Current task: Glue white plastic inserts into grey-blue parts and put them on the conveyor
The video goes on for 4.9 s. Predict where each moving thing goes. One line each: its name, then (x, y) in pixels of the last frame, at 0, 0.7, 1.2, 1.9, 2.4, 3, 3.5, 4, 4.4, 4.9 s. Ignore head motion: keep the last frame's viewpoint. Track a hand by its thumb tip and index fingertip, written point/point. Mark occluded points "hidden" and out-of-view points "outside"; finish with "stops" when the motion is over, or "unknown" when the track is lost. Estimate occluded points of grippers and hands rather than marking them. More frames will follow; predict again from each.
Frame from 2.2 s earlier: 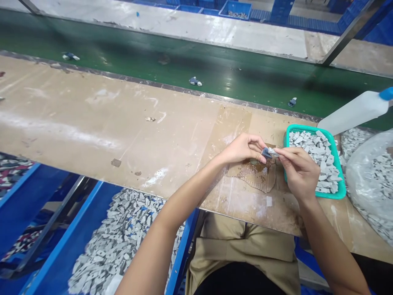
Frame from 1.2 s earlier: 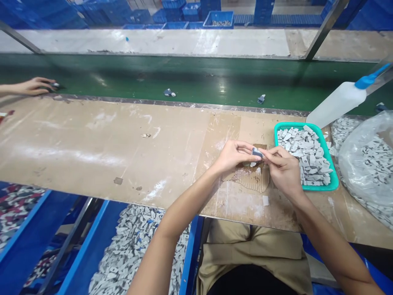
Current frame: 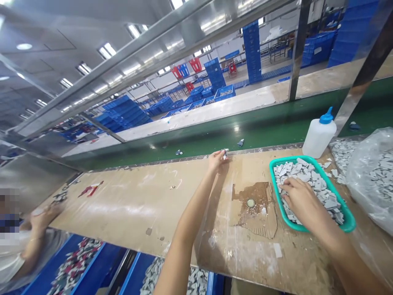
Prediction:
grey-blue plastic part: (224, 154) (160, 160) stops
grey-blue plastic part: (241, 143) (240, 153) (240, 159) (239, 179) (243, 190) (243, 191) (232, 176) (237, 175) (240, 174) (257, 192)
white plastic insert: hidden hidden hidden hidden (279, 178) (254, 196) (246, 199) (245, 203) (245, 198) (248, 190)
left hand: (224, 151)/(224, 151) (237, 143)/(237, 139) (240, 158)/(238, 152) (238, 181)/(236, 176) (247, 193)/(248, 188) (251, 194)/(254, 191) (225, 174)/(227, 173) (232, 180)/(233, 178) (233, 179)/(233, 176) (252, 203)/(248, 193)
right hand: (287, 190)/(279, 192) (282, 186)/(277, 186) (282, 184)/(280, 184) (283, 185)/(277, 181) (279, 176)/(277, 175) (250, 200)/(255, 193) (249, 201)/(248, 198) (248, 206)/(247, 205) (249, 201)/(246, 197) (256, 192)/(248, 188)

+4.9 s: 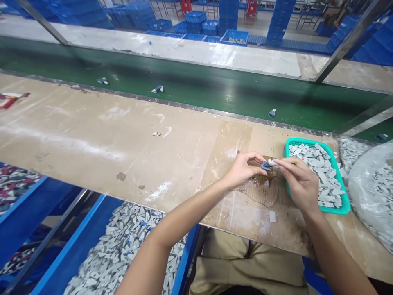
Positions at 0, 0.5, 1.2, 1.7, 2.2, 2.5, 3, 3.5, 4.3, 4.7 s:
grey-blue plastic part: (266, 166) (269, 165) (270, 157) (245, 119) (207, 110) (174, 101) stops
grey-blue plastic part: (272, 113) (272, 113) (272, 113) (272, 113) (272, 113) (279, 95) outside (268, 153) (241, 153) (245, 155)
white plastic insert: (271, 162) (266, 163) (253, 149) hidden hidden hidden hidden hidden hidden hidden
white plastic insert: hidden hidden hidden hidden hidden (309, 153) (295, 167) (263, 169) (253, 173) (267, 162)
left hand: (270, 175)/(266, 165) (271, 173)/(266, 165) (251, 160)/(252, 148) (234, 117)/(228, 114) (225, 100)/(217, 93) (236, 108)/(234, 104) (245, 132)/(249, 123) (249, 146)/(243, 139) (251, 152)/(251, 142) (254, 157)/(249, 150)
right hand: (282, 167)/(273, 160) (281, 171)/(268, 164) (316, 157)/(316, 143) (309, 162)/(303, 155) (300, 161)/(297, 158) (311, 156)/(310, 156) (292, 170)/(286, 161) (270, 174)/(259, 167) (257, 177)/(255, 177) (271, 167)/(266, 159)

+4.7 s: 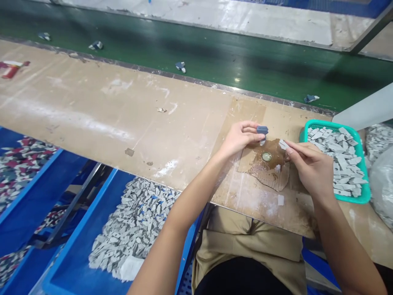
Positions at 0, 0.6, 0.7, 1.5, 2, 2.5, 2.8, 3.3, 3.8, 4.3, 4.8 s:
grey-blue plastic part: (262, 132) (300, 145) (302, 146) (321, 141) (335, 135) (327, 142) (286, 139) (255, 99) (221, 79) (172, 49) (172, 49)
grey-blue plastic part: (311, 98) (311, 98) (311, 98) (311, 98) (311, 98) (311, 98) (311, 98) (311, 98) (311, 98) (317, 74) (311, 117)
white plastic insert: (283, 144) (287, 148) (287, 149) (287, 149) (286, 146) (283, 144) (265, 132) hidden hidden hidden hidden
white plastic insert: hidden hidden hidden hidden hidden hidden hidden hidden hidden (313, 150) (271, 155)
left hand: (268, 138)/(263, 130) (287, 161)/(281, 149) (288, 161)/(283, 149) (292, 163)/(285, 150) (293, 159)/(287, 145) (289, 154)/(282, 141) (262, 144)/(263, 131) (250, 97)/(245, 93) (236, 75)/(233, 71) (260, 95)/(259, 88) (267, 125)/(260, 114)
right hand: (288, 150)/(282, 141) (297, 151)/(288, 143) (298, 152)/(289, 144) (301, 154)/(290, 145) (302, 153)/(288, 145) (295, 153)/(282, 146) (326, 146)/(318, 134) (313, 153)/(308, 151) (339, 143)/(328, 134) (318, 150)/(309, 147) (280, 156)/(269, 153)

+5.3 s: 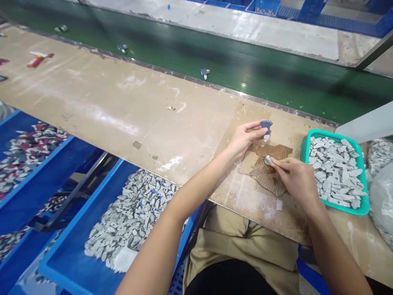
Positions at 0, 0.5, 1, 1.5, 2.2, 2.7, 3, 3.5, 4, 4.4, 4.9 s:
grey-blue plastic part: (266, 128) (269, 131) (277, 153) (283, 156) (274, 152) (250, 137) (251, 121) (239, 102) (229, 84) stops
white plastic insert: (268, 159) (267, 159) (292, 151) (286, 152) (280, 146) (265, 129) hidden hidden hidden hidden hidden
white plastic insert: hidden hidden hidden hidden hidden hidden hidden hidden hidden (317, 152) (277, 159)
left hand: (270, 130)/(269, 124) (273, 133)/(271, 128) (275, 161)/(275, 153) (283, 164)/(282, 155) (281, 155)/(281, 147) (260, 143)/(263, 128) (270, 121)/(266, 114) (271, 99)/(271, 88) (308, 139)/(310, 134) (324, 149)/(312, 146) (261, 119)/(261, 121)
right hand: (272, 162)/(268, 160) (270, 162)/(266, 161) (295, 156)/(293, 147) (295, 157)/(288, 150) (290, 156)/(282, 146) (343, 155)/(337, 143) (334, 161)/(330, 150) (315, 155)/(319, 154) (333, 153)/(324, 152) (325, 157)/(309, 152) (283, 162)/(276, 156)

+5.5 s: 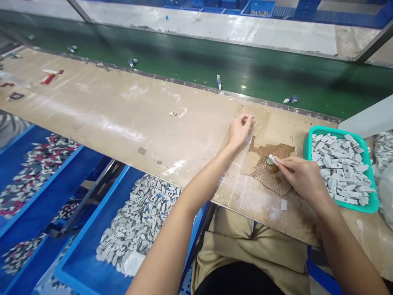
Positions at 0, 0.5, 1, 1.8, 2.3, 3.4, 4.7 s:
grey-blue plastic part: (291, 100) (291, 100) (291, 100) (250, 110) (262, 145) (273, 153) (253, 111)
white plastic insert: (272, 158) (270, 158) (275, 155) (275, 157) (298, 148) (280, 150) hidden
left hand: (251, 117)/(254, 119) (252, 117)/(254, 120) (260, 100)/(259, 98) (271, 106)/(271, 107) (277, 152)/(277, 146) (280, 159)/(283, 154) (254, 109)/(251, 107)
right hand: (277, 163)/(271, 164) (274, 163)/(270, 167) (281, 161)/(271, 160) (280, 161)/(270, 161) (307, 157)/(299, 148) (294, 159)/(278, 152) (325, 162)/(322, 156)

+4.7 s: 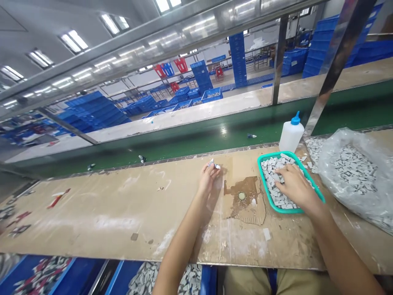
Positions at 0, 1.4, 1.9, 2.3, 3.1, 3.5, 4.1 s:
grey-blue plastic part: (214, 165) (168, 156) stops
grey-blue plastic part: (252, 136) (252, 136) (231, 139) (218, 141) (222, 178) (233, 186) (234, 188)
left hand: (214, 163)/(213, 162) (230, 155)/(230, 151) (227, 144)/(231, 140) (221, 142)/(221, 137) (227, 178)/(227, 176) (240, 191)/(237, 184) (240, 192)/(236, 186)
right hand: (277, 179)/(274, 175) (246, 192)/(241, 190) (244, 197)/(242, 200) (242, 197)/(243, 204) (244, 191)/(239, 186) (248, 186)/(240, 181) (245, 190)/(236, 186)

